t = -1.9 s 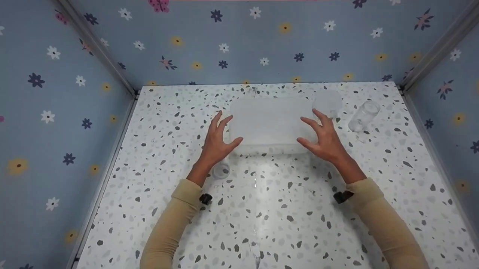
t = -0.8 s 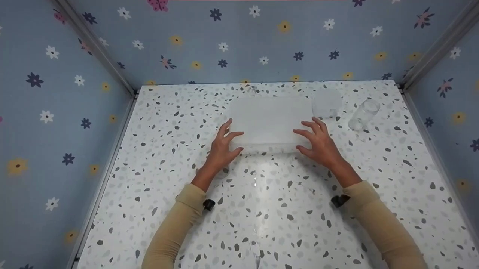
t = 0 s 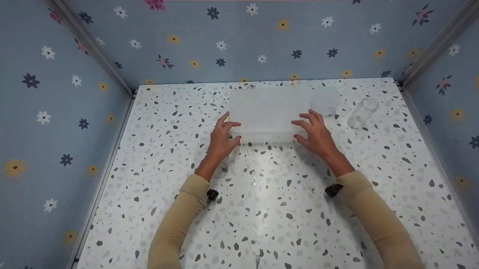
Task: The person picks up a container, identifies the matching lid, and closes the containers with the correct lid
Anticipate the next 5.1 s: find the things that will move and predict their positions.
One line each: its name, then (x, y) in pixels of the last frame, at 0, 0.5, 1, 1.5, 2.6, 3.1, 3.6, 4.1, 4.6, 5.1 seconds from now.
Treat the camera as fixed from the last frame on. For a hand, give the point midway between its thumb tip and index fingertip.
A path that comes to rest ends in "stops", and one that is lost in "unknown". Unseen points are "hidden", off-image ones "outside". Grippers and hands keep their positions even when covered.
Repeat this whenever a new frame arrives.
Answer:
large translucent rectangular plastic container: (269, 114) (268, 107) (266, 99) (266, 95) (268, 92) stops
left hand: (235, 127) (233, 118) (234, 111) (233, 105) (235, 103) (229, 104) (225, 107) (214, 110) (206, 111) (201, 114)
right hand: (289, 125) (286, 117) (286, 107) (287, 102) (287, 103) (293, 96) (306, 94) (323, 93) (337, 92) (346, 94)

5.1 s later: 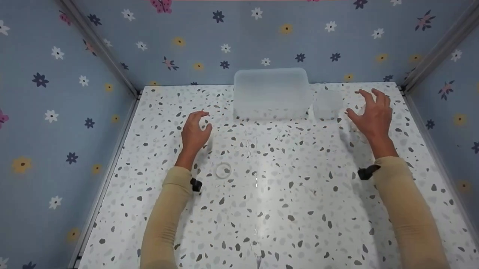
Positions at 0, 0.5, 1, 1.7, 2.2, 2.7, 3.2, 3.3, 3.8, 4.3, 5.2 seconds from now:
small clear cylindrical jar: (365, 116) (365, 116) (361, 117) (359, 114) (347, 114) (325, 115) (306, 119) (303, 120) (287, 124) (278, 133) (274, 139)
left hand: (204, 116) (204, 117) (203, 118) (205, 122) (208, 128) (215, 134) (221, 138) (221, 139) (220, 143) (219, 147) (219, 149)
right hand: (349, 97) (354, 100) (356, 102) (352, 100) (339, 100) (318, 101) (299, 105) (295, 106) (278, 112) (267, 121) (262, 129)

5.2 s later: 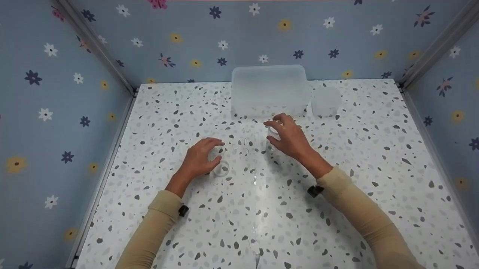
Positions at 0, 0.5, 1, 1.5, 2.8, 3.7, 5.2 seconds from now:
small clear round lid: (221, 169) (221, 169) (221, 169) (220, 167) (221, 146) (234, 128) (266, 125)
left hand: (217, 147) (216, 149) (219, 159) (222, 163) (222, 143) (234, 122) (266, 120)
right hand: (260, 127) (260, 127) (260, 124) (262, 126) (273, 117) (276, 115) (269, 121)

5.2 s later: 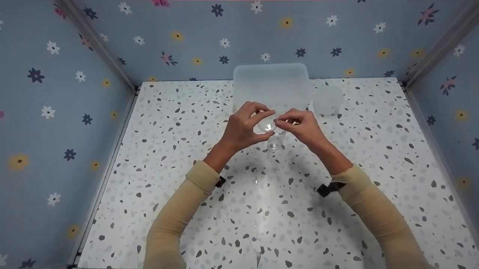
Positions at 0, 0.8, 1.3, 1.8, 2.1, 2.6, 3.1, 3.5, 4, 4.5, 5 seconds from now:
left hand: (268, 118) (257, 115) (256, 116) (259, 117) (259, 118) (256, 117) (258, 119) (256, 115) (259, 120) stops

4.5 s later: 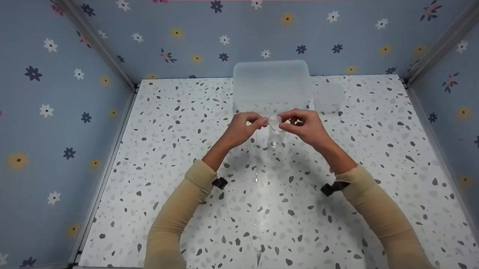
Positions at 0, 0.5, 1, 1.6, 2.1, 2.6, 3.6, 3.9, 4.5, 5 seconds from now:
left hand: (262, 120) (260, 117) (263, 120) (264, 120) (264, 120) (265, 121) (256, 118) (252, 119) (246, 122) (245, 123)

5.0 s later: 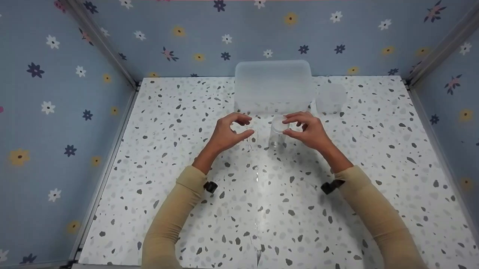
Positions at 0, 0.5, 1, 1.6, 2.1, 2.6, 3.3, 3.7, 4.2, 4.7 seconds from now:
small clear cylindrical jar: (278, 134) (278, 134) (278, 134) (278, 134) (278, 134) (278, 134) (278, 133) (282, 127) (287, 118) (289, 113)
small clear round lid: (281, 124) (281, 124) (281, 124) (281, 125) (280, 124) (280, 125) (281, 126) (286, 118) (295, 110) (301, 106)
right hand: (278, 124) (278, 122) (270, 121) (269, 124) (268, 123) (266, 124) (267, 124) (272, 115) (279, 108) (287, 102)

